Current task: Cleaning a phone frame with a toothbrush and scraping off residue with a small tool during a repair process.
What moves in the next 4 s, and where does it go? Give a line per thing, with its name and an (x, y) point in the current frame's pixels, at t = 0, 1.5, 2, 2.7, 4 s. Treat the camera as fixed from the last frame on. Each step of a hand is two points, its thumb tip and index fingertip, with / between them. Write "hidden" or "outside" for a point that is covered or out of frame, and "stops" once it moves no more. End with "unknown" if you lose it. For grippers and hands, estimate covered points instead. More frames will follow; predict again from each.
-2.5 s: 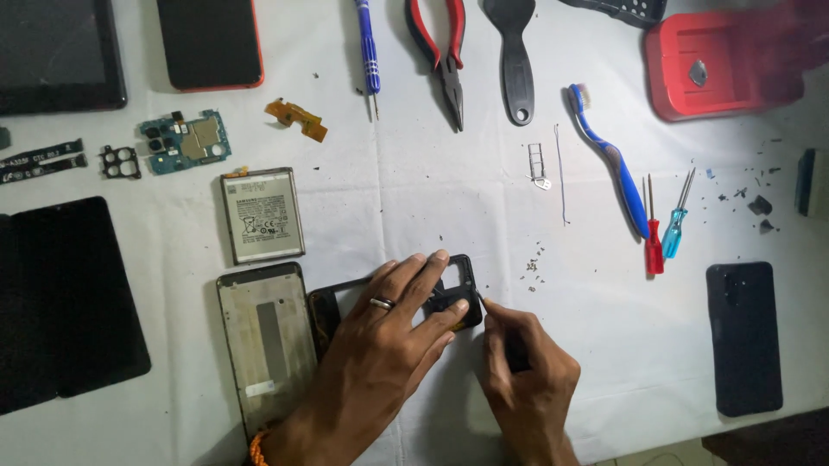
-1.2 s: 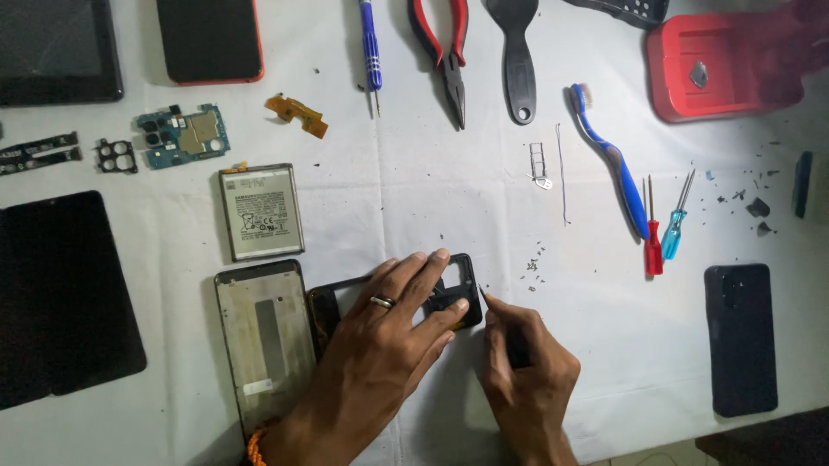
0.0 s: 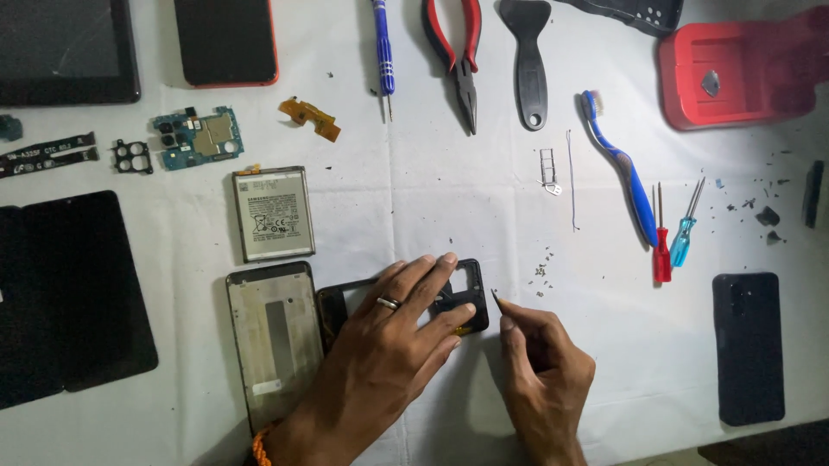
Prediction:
black plastic phone midframe: (403, 309) (405, 310) (412, 315) (428, 320) (415, 313)
small yellow-handled screwdriver: (509, 318) (538, 370) (650, 390) (581, 341) (720, 284)
left hand: (452, 337)/(471, 307) (471, 346)/(473, 332) (576, 376)/(523, 389) (449, 338)/(450, 258) (469, 337)/(493, 300)
right hand: (509, 322)/(504, 305) (543, 372)/(532, 358) (654, 388)/(649, 378) (545, 335)/(551, 313) (701, 277)/(689, 265)

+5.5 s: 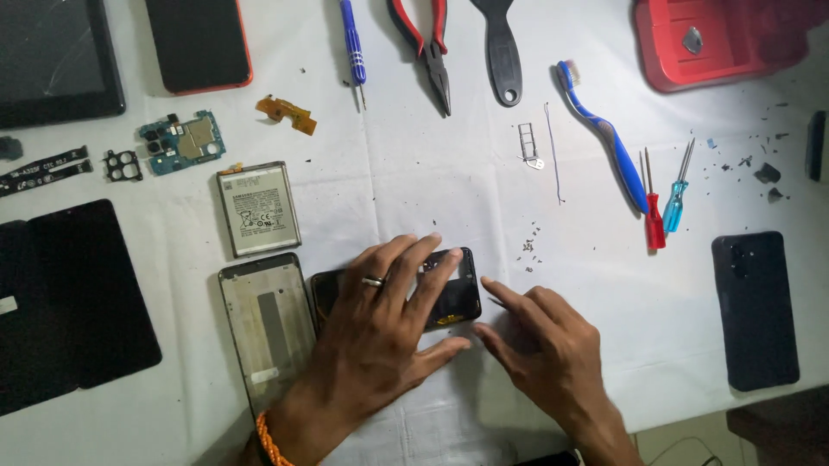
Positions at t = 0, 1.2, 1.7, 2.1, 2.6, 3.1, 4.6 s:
small yellow-handled screwdriver: (512, 309) (488, 342) (491, 342) (486, 352) (489, 339) (489, 311) (508, 256)
left hand: (468, 343)/(457, 251) (455, 327)/(449, 254) stops
right hand: (474, 328)/(487, 279) (490, 334)/(473, 293) (492, 332)/(475, 292) (491, 345)/(472, 300) (489, 332)/(472, 286) (495, 313)/(472, 260) (474, 249)/(487, 255)

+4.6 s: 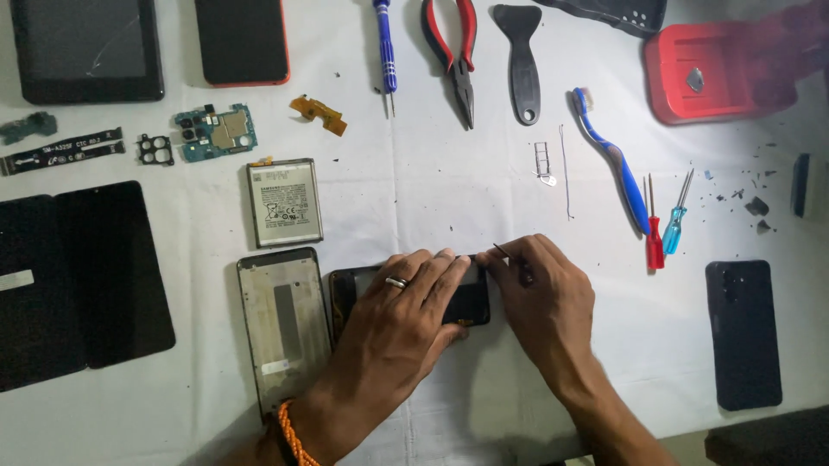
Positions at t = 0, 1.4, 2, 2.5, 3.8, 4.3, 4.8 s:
black plastic phone midframe: (409, 295) (419, 291) (438, 289) stops
small yellow-handled screwdriver: (517, 264) (543, 341) (522, 333) (512, 317) (504, 313) stops
left hand: (460, 329)/(466, 259) (397, 277)/(366, 299) (439, 377)/(459, 262) (461, 373)/(474, 274) (465, 371)/(477, 274) (463, 373)/(475, 274) (466, 372)/(470, 280)
right hand: (484, 256)/(497, 262) (539, 339)/(522, 325) (512, 334)/(510, 318) (506, 321)/(504, 305) (497, 320)/(497, 297) (499, 313)/(496, 299) (498, 312)/(497, 298)

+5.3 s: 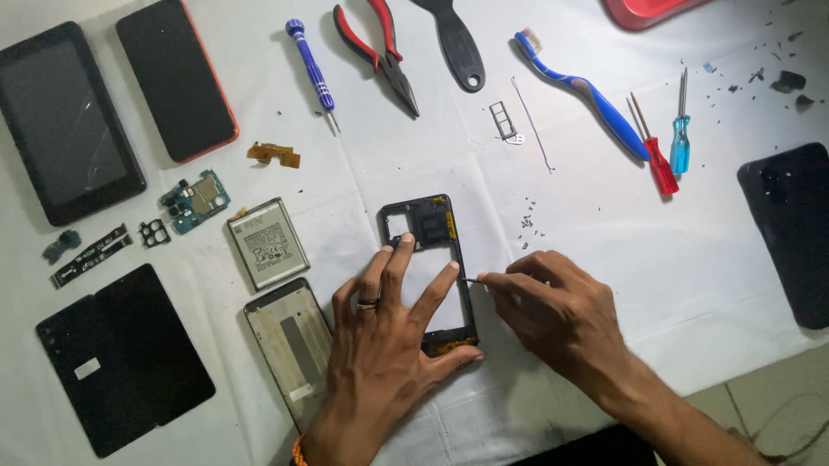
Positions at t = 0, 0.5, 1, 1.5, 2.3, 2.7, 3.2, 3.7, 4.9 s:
small yellow-handled screwdriver: (499, 285) (500, 283) (503, 286) (507, 310) (509, 323) (509, 321) (510, 332) stops
left hand: (481, 357)/(455, 266) (480, 357)/(454, 266) (482, 357)/(454, 266) (482, 356)/(453, 266) (481, 355)/(451, 266) (484, 354)/(452, 266) (482, 353)/(451, 266) (465, 344)/(456, 313) (464, 342)/(458, 325)
right hand: (495, 290)/(483, 276) (494, 286)/(483, 276) (498, 291)/(488, 276) (499, 316)/(491, 304) (506, 329)/(493, 318) (504, 326)/(493, 314) (510, 334)/(493, 326) stops

